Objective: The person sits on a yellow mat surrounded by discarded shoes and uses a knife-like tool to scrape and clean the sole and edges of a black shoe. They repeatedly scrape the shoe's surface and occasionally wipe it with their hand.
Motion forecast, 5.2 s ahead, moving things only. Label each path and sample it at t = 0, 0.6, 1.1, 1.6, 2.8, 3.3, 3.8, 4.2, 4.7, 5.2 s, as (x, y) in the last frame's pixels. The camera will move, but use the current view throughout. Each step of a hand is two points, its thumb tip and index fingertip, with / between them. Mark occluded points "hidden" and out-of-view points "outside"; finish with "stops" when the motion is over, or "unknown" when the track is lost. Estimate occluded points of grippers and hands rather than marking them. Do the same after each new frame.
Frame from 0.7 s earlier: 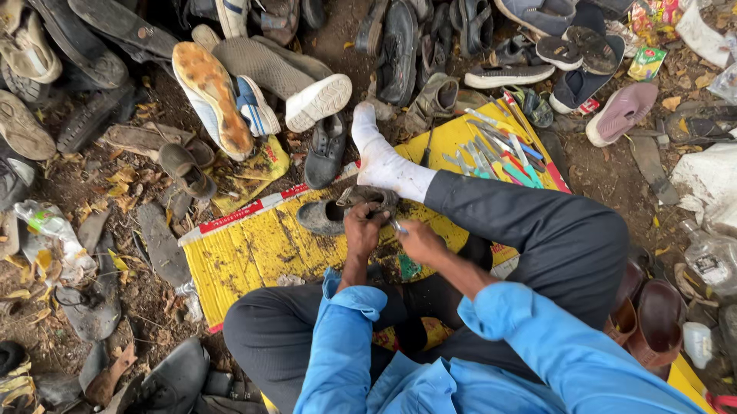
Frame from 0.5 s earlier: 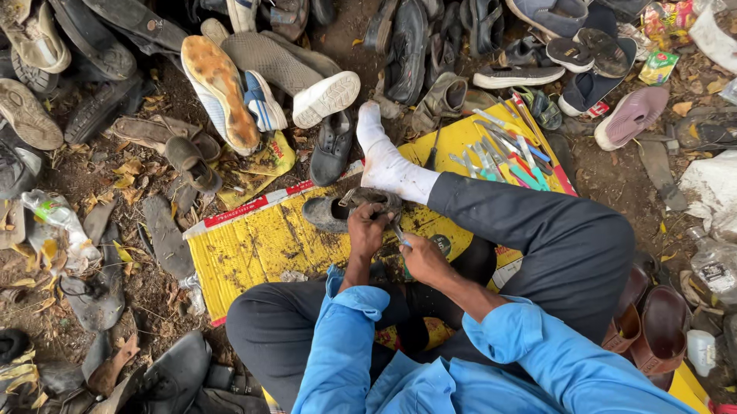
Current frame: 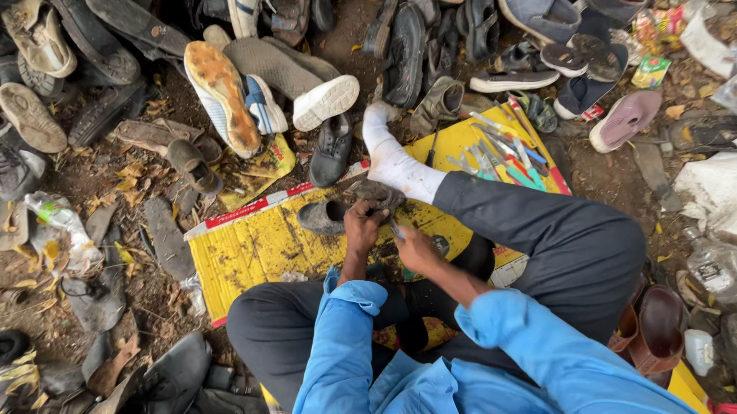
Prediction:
blue-handled knife: (396, 229) (384, 240) (375, 235) (370, 242) (379, 235) (374, 250) (371, 259) (377, 229) (382, 222) (386, 262)
left hand: (385, 214)/(377, 207) (378, 210)/(373, 204) (367, 207)/(364, 203) (363, 219)/(364, 212) (365, 219)/(360, 219) (357, 215)/(352, 216) (351, 252)/(345, 244) (363, 240)/(356, 236) (371, 234)/(368, 233) (375, 233)/(369, 232)
right hand: (397, 243)/(397, 239) (385, 247)/(383, 247) (373, 242)/(372, 244) (370, 253)/(365, 251) (376, 244)/(381, 248) (376, 261)/(374, 261) (376, 276)/(373, 272) (385, 239)/(382, 228) (390, 232)/(387, 228) (392, 272)/(392, 270)

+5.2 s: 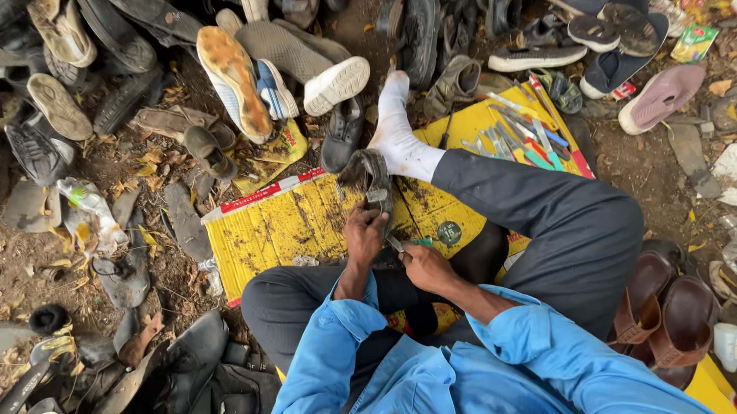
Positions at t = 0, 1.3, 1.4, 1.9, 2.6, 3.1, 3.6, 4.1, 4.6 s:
blue-handled knife: (396, 245) (401, 228) (382, 213) (383, 220) (390, 244) (387, 252) (424, 227) (419, 222) (412, 225)
worn black shoe (upper): (370, 184) (311, 215) (312, 216) (320, 216) (328, 266) (348, 266) outside hidden hidden
dark shoe sole: hidden (384, 214) (384, 214) (384, 214) (384, 214) (384, 214) (384, 214) (378, 207) (150, 262)
left hand: (385, 216)/(379, 215) (366, 226)/(359, 223) (366, 230)/(360, 231) (370, 236)/(363, 239) (373, 262)/(371, 271) (374, 282)/(367, 291) (211, 346)/(202, 334) (373, 220)/(381, 222) (166, 283)/(144, 304)
right hand: (402, 254)/(402, 253) (406, 250)/(403, 231) (396, 226)/(389, 212) (395, 235)/(387, 221) (408, 254)/(397, 245) (412, 267)/(406, 261) (434, 244)/(433, 226) (426, 239)/(427, 222) (421, 243)/(420, 227)

